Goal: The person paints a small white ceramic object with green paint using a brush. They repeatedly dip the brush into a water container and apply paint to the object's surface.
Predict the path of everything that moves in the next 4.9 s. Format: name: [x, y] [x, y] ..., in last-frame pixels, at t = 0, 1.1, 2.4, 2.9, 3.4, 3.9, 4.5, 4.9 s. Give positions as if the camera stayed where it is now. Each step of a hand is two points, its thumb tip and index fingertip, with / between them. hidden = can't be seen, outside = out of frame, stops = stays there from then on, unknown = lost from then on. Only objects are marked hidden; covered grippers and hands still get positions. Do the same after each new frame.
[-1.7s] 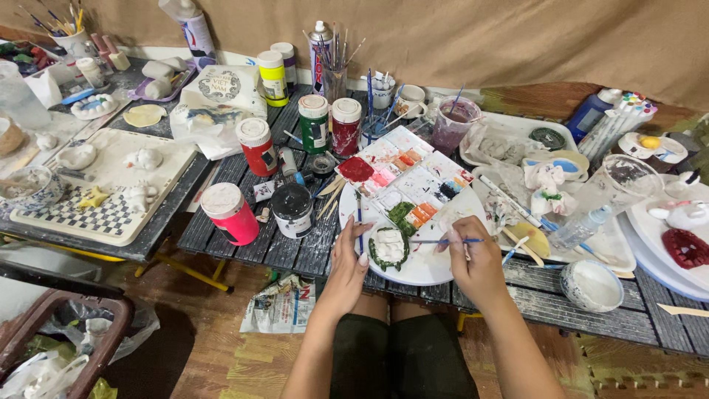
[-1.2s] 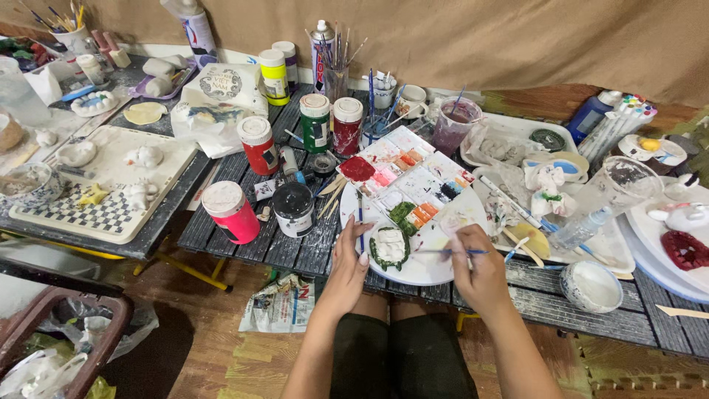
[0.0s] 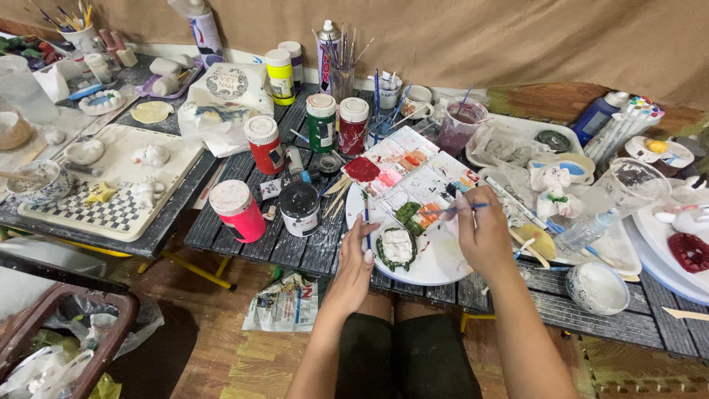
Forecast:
blue paintbrush: [461, 209] [444, 220] [413, 232] [415, 230] [424, 225] [431, 223] [441, 227] [445, 227]
left hand: [372, 254]/[358, 216] [371, 257]/[358, 217] [398, 283]/[362, 219] stops
right hand: [459, 202]/[461, 211] [439, 215]/[441, 220] [411, 230]/[418, 231] [413, 230]/[418, 230] [418, 224]/[423, 222] [424, 219]/[427, 218] [441, 219]/[444, 222] [447, 220]/[448, 225]

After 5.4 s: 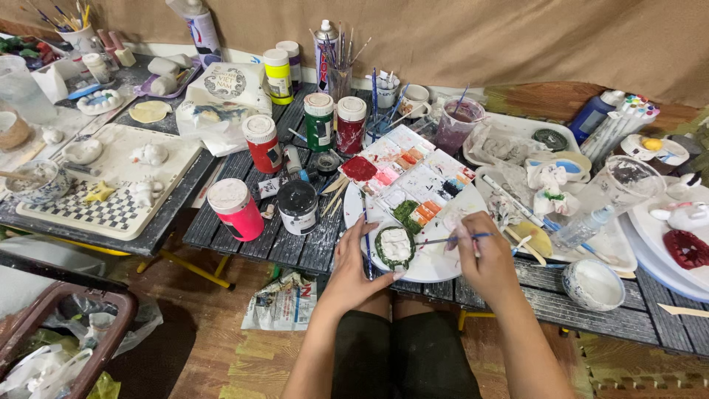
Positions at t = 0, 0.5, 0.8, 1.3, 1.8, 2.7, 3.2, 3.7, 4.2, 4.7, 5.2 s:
blue paintbrush: [452, 238] [448, 263] [450, 269] [453, 266] [460, 262] [460, 268] [454, 225] [448, 227] [460, 245] [454, 246] [452, 253]
right hand: [460, 228]/[459, 233] [456, 255]/[455, 256] [455, 263]/[456, 262] [461, 261]/[462, 261] [471, 258]/[469, 262] [468, 262]/[466, 261] [460, 223]/[462, 224] [454, 220]/[455, 223] [459, 238]/[457, 244] [459, 240]/[458, 241] [459, 247]/[458, 251]

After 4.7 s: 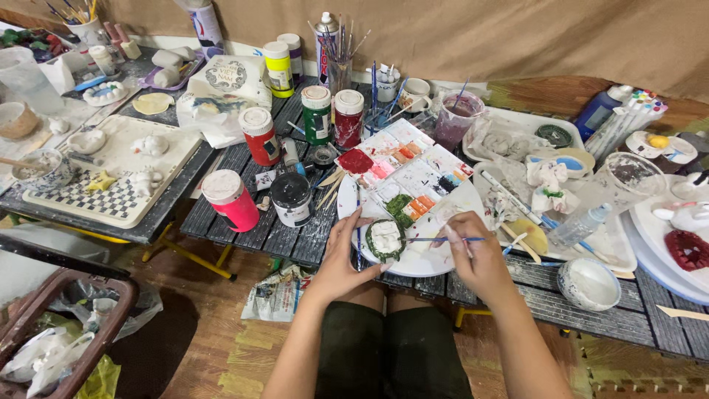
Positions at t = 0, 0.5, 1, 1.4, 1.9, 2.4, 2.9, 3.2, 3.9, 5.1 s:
blue paintbrush: [445, 239] [444, 247] [446, 249] [453, 253] [423, 263] stops
small clear spray bottle: [578, 225] [578, 225] [578, 225] [578, 225] [578, 225] [583, 221] [466, 207] [439, 200] [429, 199] [545, 162]
right hand: [450, 233]/[449, 235] [450, 241]/[449, 245] [454, 246]/[451, 247] [456, 259]/[457, 255] [405, 315]/[430, 262] [559, 225]/[596, 222] [464, 224]/[464, 180] [439, 210]/[421, 188] [435, 215]/[411, 194] [525, 169]/[556, 130]

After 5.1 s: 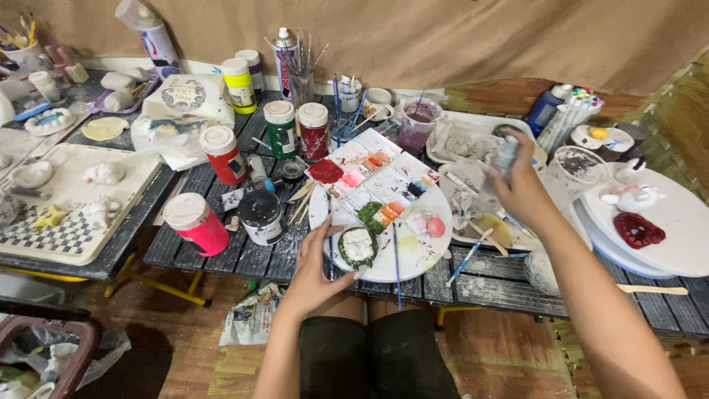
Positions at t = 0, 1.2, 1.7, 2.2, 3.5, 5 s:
blue paintbrush: [398, 266] [398, 266] [417, 251] [453, 107] [426, 98] [475, 207]
dark blue paintbrush: [330, 235] [323, 224] [325, 218] [389, 97] [366, 101] hidden
small clear spray bottle: [502, 161] hidden [520, 235] stops
left hand: [356, 278]/[325, 218] [313, 263]/[316, 246] [320, 258]/[320, 245] [389, 102]/[393, 93] [357, 125]/[359, 116] [487, 262]/[462, 235]
right hand: [485, 168]/[509, 130] [478, 247]/[488, 237] [424, 273]/[421, 268] [472, 101]/[470, 101] [431, 91]/[438, 89] [478, 195]/[479, 198]

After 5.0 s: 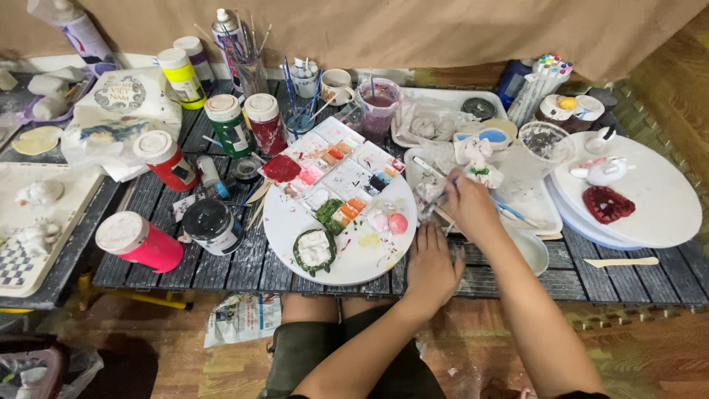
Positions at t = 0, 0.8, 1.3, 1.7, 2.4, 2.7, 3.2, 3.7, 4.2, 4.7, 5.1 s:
blue paintbrush: [443, 196] [483, 201] [395, 218] [384, 213] [384, 206] [383, 202] [385, 205] [378, 213] [385, 209] [379, 202] [387, 202]
left hand: [460, 251]/[434, 225] [414, 307]/[417, 286] [319, 283]/[280, 240] [320, 282]/[278, 235] stops
right hand: [446, 184]/[448, 186] [487, 198]/[474, 200] [404, 222]/[403, 215] [391, 218]/[387, 210] [387, 208]/[385, 203] [385, 207]/[383, 203] [389, 209]/[384, 205] [383, 219]/[378, 212] [387, 211]/[383, 208] [390, 209]/[382, 200] [389, 207]/[385, 200]

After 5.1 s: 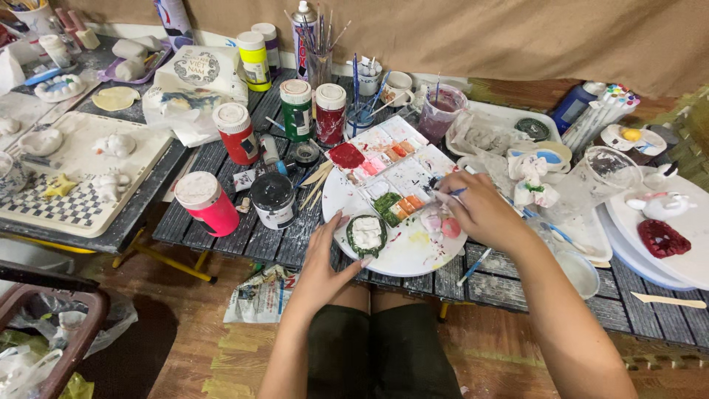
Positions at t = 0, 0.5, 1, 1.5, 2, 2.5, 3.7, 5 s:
blue paintbrush: [445, 195] [449, 194] [448, 195] [476, 204] [446, 227] [451, 241] [447, 257] [432, 258]
left hand: [363, 263]/[338, 212] [364, 263]/[339, 211] [365, 264]/[338, 212] [365, 264]/[338, 213] [368, 265]/[340, 213] [365, 262]/[338, 213] [355, 265]/[345, 229] [327, 252]/[327, 247]
right hand: [445, 201]/[440, 195] [450, 197]/[449, 194] [449, 198]/[446, 193] [487, 199]/[484, 204] [451, 231]/[453, 224] [455, 248]/[457, 244] [455, 270]/[451, 258] [436, 275]/[435, 256]

